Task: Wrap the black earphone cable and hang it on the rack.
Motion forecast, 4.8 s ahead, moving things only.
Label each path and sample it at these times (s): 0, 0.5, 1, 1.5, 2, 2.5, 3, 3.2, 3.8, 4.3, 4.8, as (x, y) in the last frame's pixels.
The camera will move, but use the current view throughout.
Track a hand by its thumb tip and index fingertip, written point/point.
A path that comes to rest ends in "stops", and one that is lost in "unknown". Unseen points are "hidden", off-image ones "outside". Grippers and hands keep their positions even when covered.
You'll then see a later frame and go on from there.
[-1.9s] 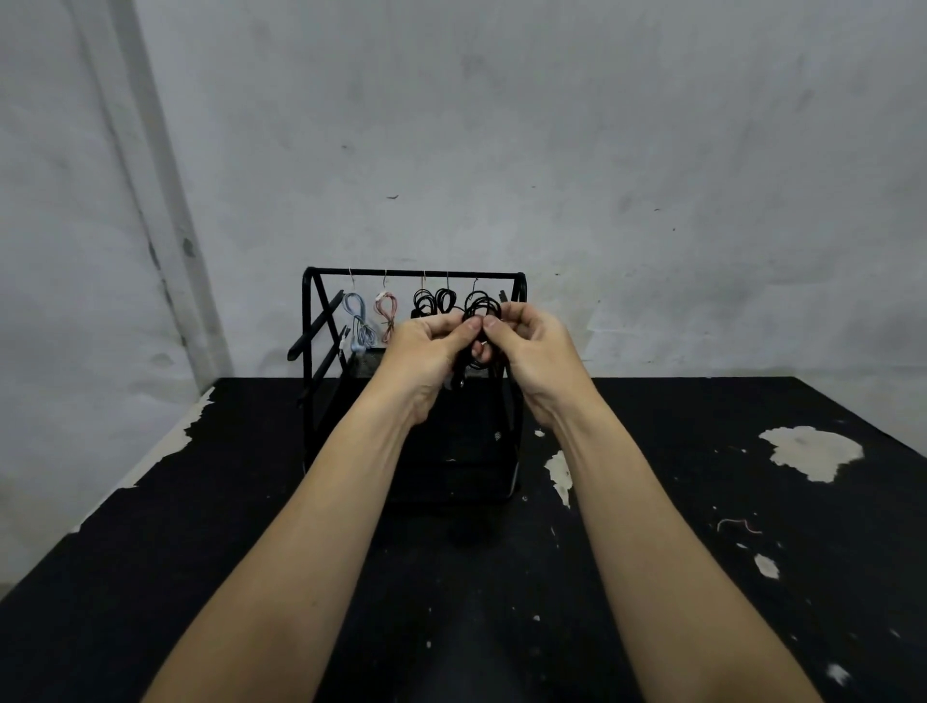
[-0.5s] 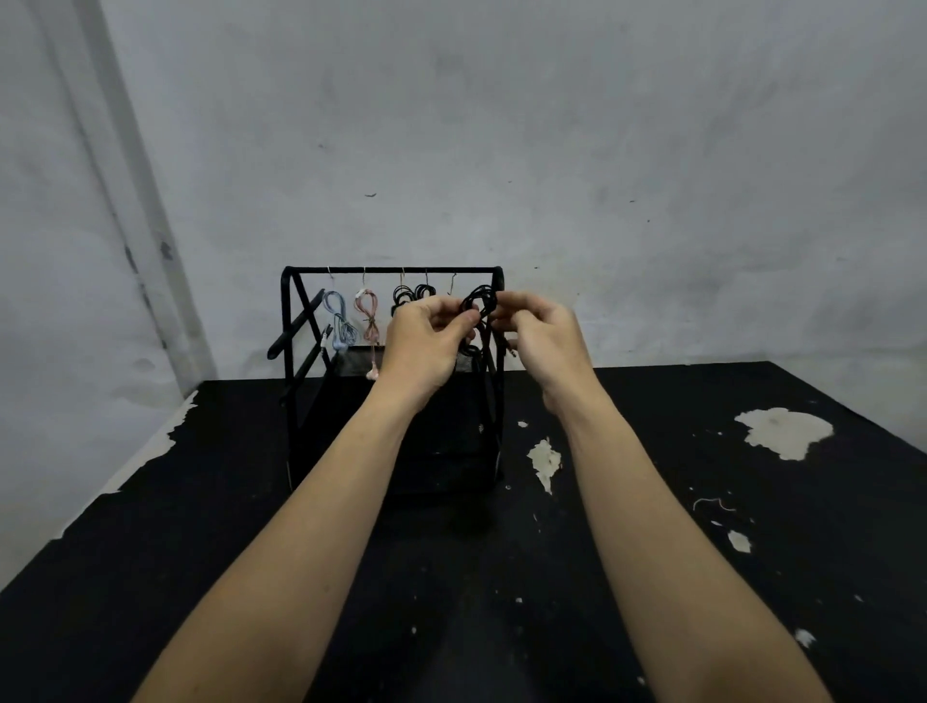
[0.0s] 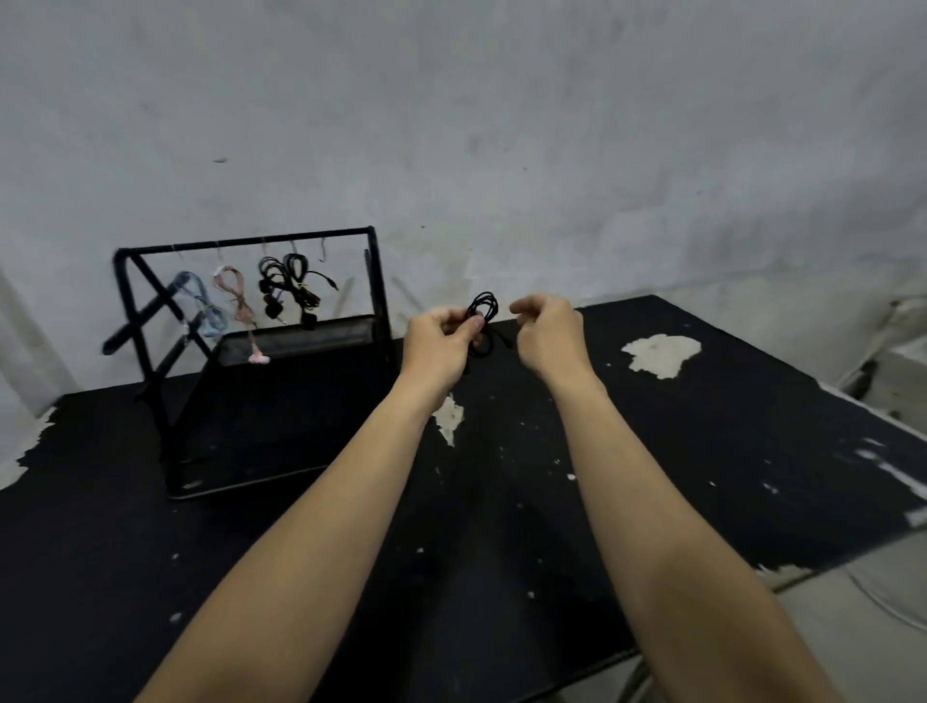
coiled black earphone cable: (481, 322) (541, 384) (452, 346) (382, 338) (381, 337) (376, 338) (374, 343) (373, 338) (372, 342) (362, 338) (358, 330)
thin pink twist tie: (585, 423) (593, 424) (475, 318) (352, 311) (356, 327) (351, 326) hidden hidden hidden (345, 322) (345, 316)
left hand: (478, 321)/(483, 321) (540, 375)/(545, 380) (450, 342)/(458, 344) (386, 334)/(389, 331) (384, 338)/(389, 336) (376, 339)/(382, 329) (383, 335)/(382, 329) (379, 332)/(378, 324) (377, 334)/(377, 328) (367, 333)/(369, 326) (360, 325)/(365, 317)
right hand: (534, 326)/(513, 310) (607, 434)/(613, 421) (484, 324)/(485, 325) (383, 317)/(383, 318) (390, 329)/(385, 331) (385, 333)/(374, 325) (380, 333)/(371, 328) (383, 338)/(370, 333) (382, 344)/(369, 338) (382, 327)/(373, 320) (377, 325)/(377, 319)

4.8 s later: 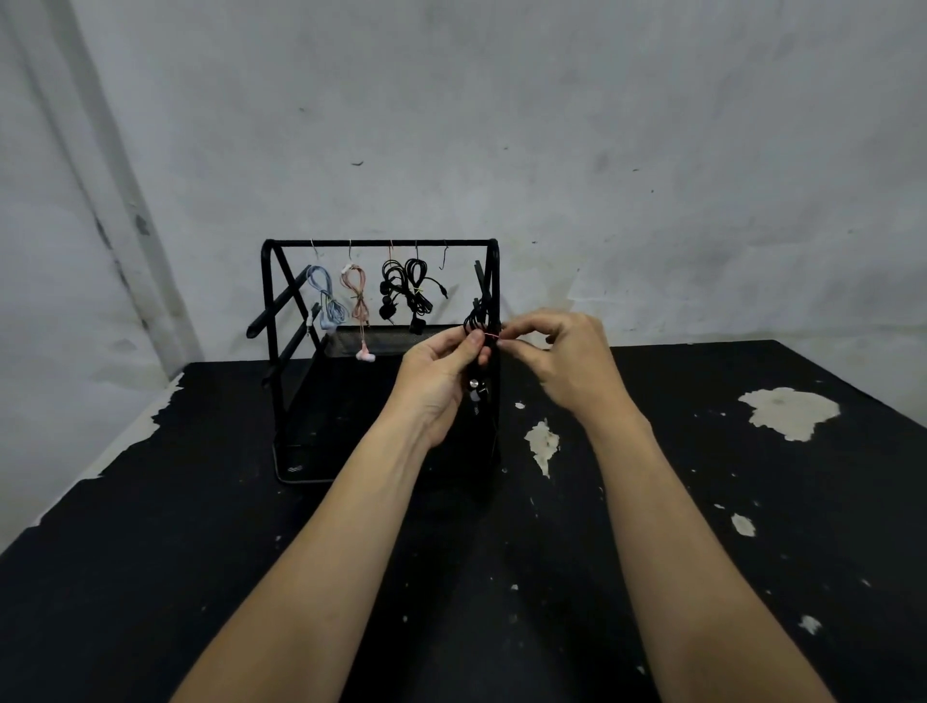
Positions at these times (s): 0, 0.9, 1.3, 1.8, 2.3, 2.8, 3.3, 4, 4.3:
coiled black earphone cable: (478, 345) (481, 353) (496, 351) (503, 348) (501, 343) (493, 341) (501, 342) (510, 344) (513, 348)
left hand: (482, 340)/(488, 333) (488, 340)/(493, 333) (492, 351)/(496, 345) (504, 349)/(483, 344) (501, 344)/(503, 340) (497, 345)/(486, 322) (501, 346)/(497, 322) (504, 351)/(490, 345) (504, 353)/(500, 359)
right hand: (499, 342)/(500, 337) (483, 327)/(486, 361) (477, 338)/(482, 354) (490, 335)/(489, 352) (485, 325)/(483, 338) (492, 330)/(485, 327) (485, 331)/(488, 332) (493, 326)/(498, 341) (495, 331)/(505, 343)

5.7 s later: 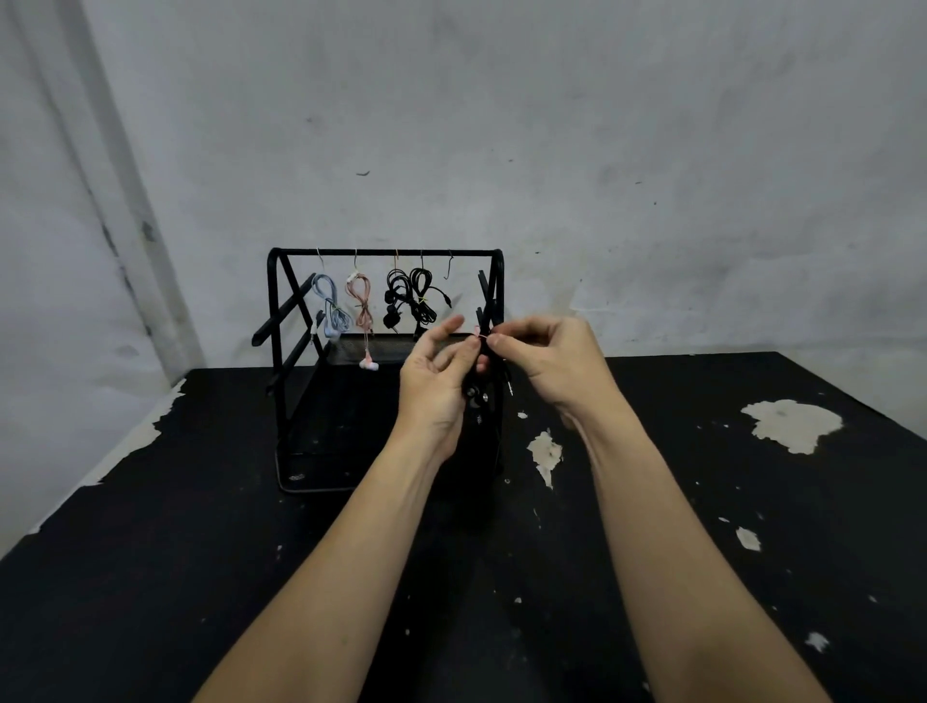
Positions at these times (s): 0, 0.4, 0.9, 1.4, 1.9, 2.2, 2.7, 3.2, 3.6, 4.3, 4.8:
coiled black earphone cable: (485, 355) (490, 355) (490, 358) (489, 350) (492, 343) (491, 343) (490, 344) (488, 345) (484, 343) (486, 350) (478, 331)
left hand: (478, 343)/(469, 321) (483, 348)/(490, 330) (479, 351)/(484, 338) (479, 348)/(480, 333) (485, 343)/(487, 328) (482, 344)/(485, 329) (481, 346)/(485, 331) (477, 338)/(478, 328) (477, 336)/(478, 325) (484, 345)/(493, 340) (474, 338)/(479, 328)
right hand: (490, 338)/(493, 334) (504, 340)/(496, 342) (497, 346)/(494, 363) (500, 331)/(491, 336) (497, 324)/(498, 322) (494, 326)/(492, 326) (492, 323)/(488, 335) (484, 340)/(478, 338) (486, 338)/(479, 332) (493, 343)/(483, 335) (471, 327)/(472, 339)

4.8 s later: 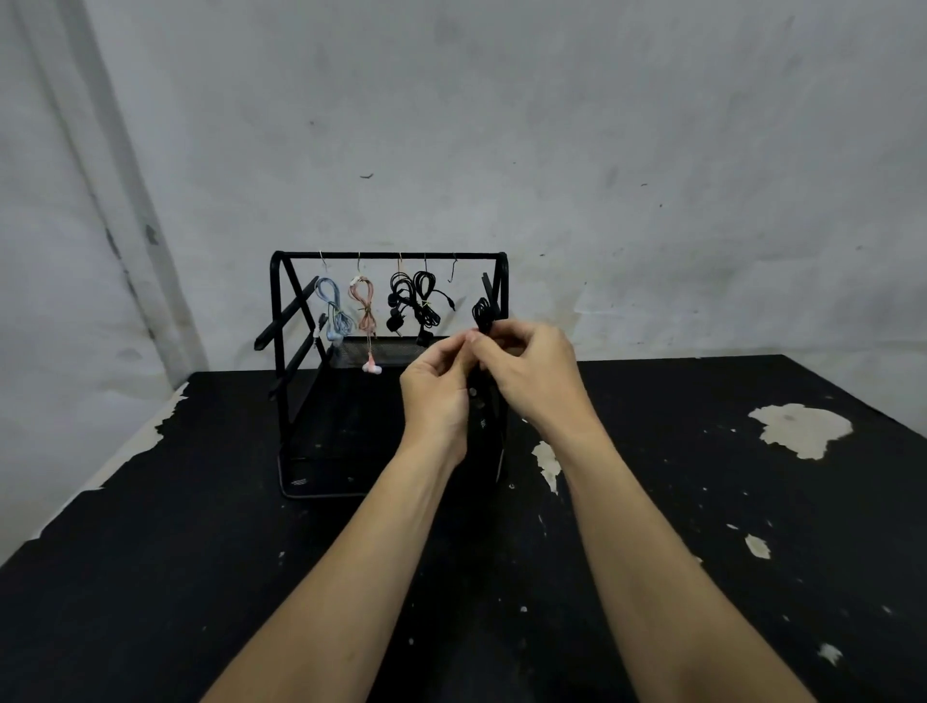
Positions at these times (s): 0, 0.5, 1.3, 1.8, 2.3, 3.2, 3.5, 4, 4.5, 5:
coiled black earphone cable: (482, 335) (485, 338) (481, 343) (478, 346) (480, 355) (475, 350) (473, 358) (475, 355) (471, 326) (449, 296)
thin pink twist tie: hidden hidden hidden hidden hidden (476, 350) (473, 360) (478, 360) (473, 331) hidden
left hand: (478, 342)/(483, 332) (485, 344)/(479, 345) (469, 360)/(488, 346) (474, 337)/(482, 335) (470, 336)/(490, 348) (471, 334)/(482, 341) (467, 335)/(489, 343) (473, 335)/(487, 341) (464, 318)/(473, 316) (444, 281)/(451, 286)
right hand: (475, 331)/(476, 343) (473, 333)/(476, 340) (467, 349)/(486, 355) (479, 335)/(477, 328) (471, 331)/(477, 358) (478, 326)/(468, 342) (479, 337)/(459, 354) (481, 335)/(458, 355) (480, 305)/(461, 316) (453, 281)/(446, 289)

